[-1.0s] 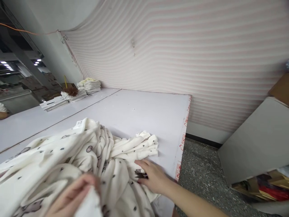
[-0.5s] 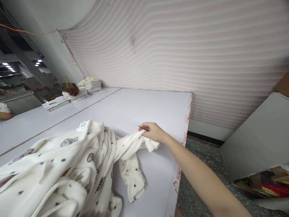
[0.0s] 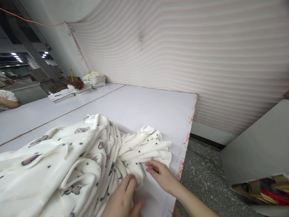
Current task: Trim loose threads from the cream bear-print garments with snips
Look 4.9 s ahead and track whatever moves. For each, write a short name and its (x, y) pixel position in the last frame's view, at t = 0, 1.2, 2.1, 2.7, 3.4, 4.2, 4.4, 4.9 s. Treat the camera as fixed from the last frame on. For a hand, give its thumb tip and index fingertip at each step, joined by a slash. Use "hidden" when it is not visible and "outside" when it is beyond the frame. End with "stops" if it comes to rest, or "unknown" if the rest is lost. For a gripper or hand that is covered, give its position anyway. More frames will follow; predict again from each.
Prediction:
black thread snips: (153, 168) (150, 179) (154, 178) (161, 182) (174, 163) (172, 176) (173, 184) (172, 184)
cream bear-print garment: (135, 164) (136, 174) (138, 177) (143, 176) (144, 164) (147, 166) (148, 169) (148, 169)
left hand: (138, 190)/(141, 182) (139, 169)/(140, 171) (144, 174)/(145, 176) (136, 181)/(142, 186) (139, 183)/(145, 176) (146, 176)/(150, 180) (147, 177)/(152, 182) (147, 178)/(155, 180)
right hand: (149, 169)/(145, 166) (147, 174)/(143, 167) (145, 178)/(143, 178) (152, 179)/(151, 171) (169, 160)/(167, 159) (168, 177)/(164, 170) (167, 183)/(161, 176) (165, 182)/(159, 177)

